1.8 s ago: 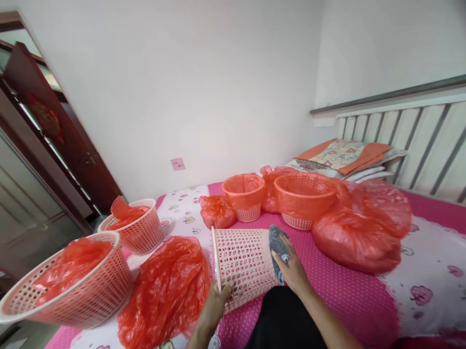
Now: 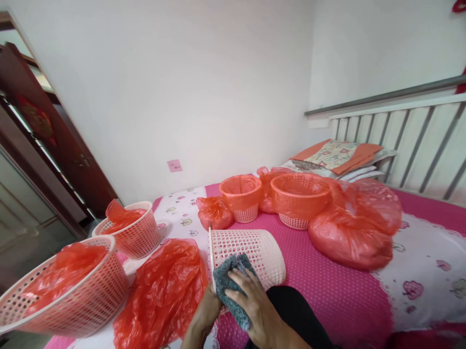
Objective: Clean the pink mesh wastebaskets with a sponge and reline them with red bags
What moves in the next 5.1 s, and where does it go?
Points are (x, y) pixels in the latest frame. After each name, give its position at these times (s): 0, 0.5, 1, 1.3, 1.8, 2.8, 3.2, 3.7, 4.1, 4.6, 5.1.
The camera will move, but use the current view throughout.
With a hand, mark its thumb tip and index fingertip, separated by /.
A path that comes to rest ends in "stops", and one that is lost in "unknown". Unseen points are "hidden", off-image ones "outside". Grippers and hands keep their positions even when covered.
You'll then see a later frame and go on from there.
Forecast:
gray-green scouring sponge: (234, 284) (282, 263) (288, 270) (295, 251) (268, 243) (218, 240) (219, 248) (223, 265) (238, 277) (280, 260) (282, 268)
right hand: (239, 308)/(223, 293) (289, 278)/(277, 268) (289, 274)/(282, 261) (294, 248)/(294, 240) (264, 242)/(265, 231) (211, 250)/(208, 233) (213, 265)/(207, 242) (219, 290)/(209, 268) (241, 299)/(227, 279) (278, 263)/(276, 249) (279, 265)/(277, 254)

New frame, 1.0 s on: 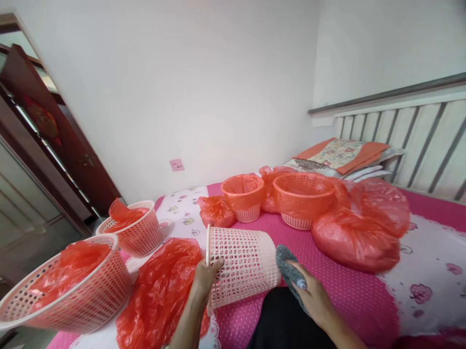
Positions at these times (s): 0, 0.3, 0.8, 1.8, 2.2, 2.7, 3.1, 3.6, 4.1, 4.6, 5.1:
gray-green scouring sponge: (291, 270) (299, 252) (271, 244) (220, 239) (221, 247) (225, 265) (240, 277) (283, 261) (285, 268) (276, 252) (276, 251)
left hand: (227, 257)/(224, 263) (228, 267)/(226, 278) (236, 280)/(232, 280) (237, 285)/(231, 286) (236, 286)/(234, 278) (235, 285)/(234, 278) (236, 290)/(236, 283) (236, 299)/(235, 295) (232, 272)/(226, 270) (236, 288)/(232, 282) unknown
right hand: (292, 275)/(285, 261) (297, 249)/(297, 241) (266, 242)/(268, 230) (213, 250)/(210, 232) (215, 265)/(209, 242) (221, 290)/(211, 268) (243, 300)/(229, 279) (281, 263)/(279, 249) (282, 265)/(279, 255) (275, 251)/(276, 236) (271, 253)/(273, 237)

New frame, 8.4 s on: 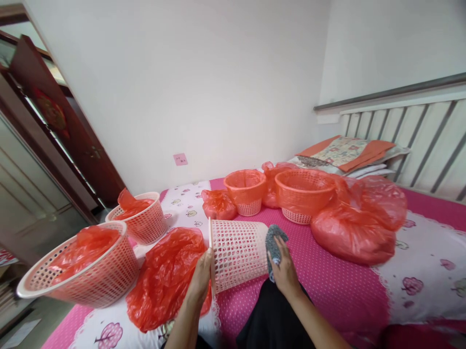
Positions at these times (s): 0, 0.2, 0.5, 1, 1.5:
pink mesh wastebasket: (240, 253) (241, 254) (243, 258) (243, 240) (242, 251)
gray-green scouring sponge: (275, 246) (278, 253) (288, 251) stops
left hand: (213, 247)/(223, 249) (214, 253)/(225, 254) (218, 268)/(221, 260) (224, 248)/(226, 244) (235, 258)/(231, 259)
right hand: (270, 253)/(273, 237) (276, 248)/(276, 242) (291, 246)/(286, 246) (285, 247)/(281, 244) (287, 246)/(283, 245)

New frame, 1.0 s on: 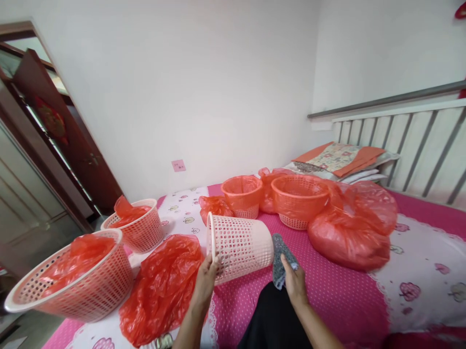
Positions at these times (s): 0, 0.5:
pink mesh wastebasket: (240, 247) (239, 259)
left hand: (220, 256)/(223, 252) (232, 267)/(228, 268)

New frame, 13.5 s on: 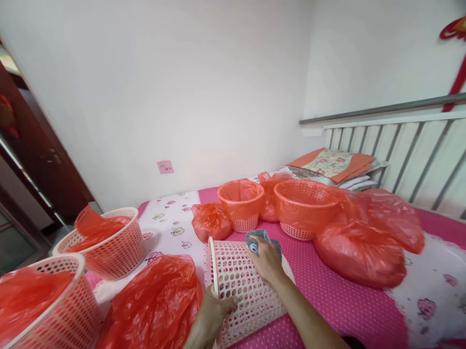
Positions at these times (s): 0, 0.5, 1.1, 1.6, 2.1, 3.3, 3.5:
gray-green scouring sponge: (261, 242) (226, 243) (232, 271) (255, 266) (290, 277) (275, 246) (267, 244)
left hand: (245, 297)/(242, 285) (243, 297)/(238, 291) (239, 291)/(241, 282) (235, 301)/(238, 282) (214, 257)/(216, 263) (233, 289)/(233, 281) (234, 291)/(234, 284)
right hand: (250, 247)/(249, 236) (214, 250)/(213, 236) (221, 297)/(213, 267) (265, 294)/(247, 261) (283, 261)/(280, 257) (272, 251)/(269, 239) (260, 248)/(258, 236)

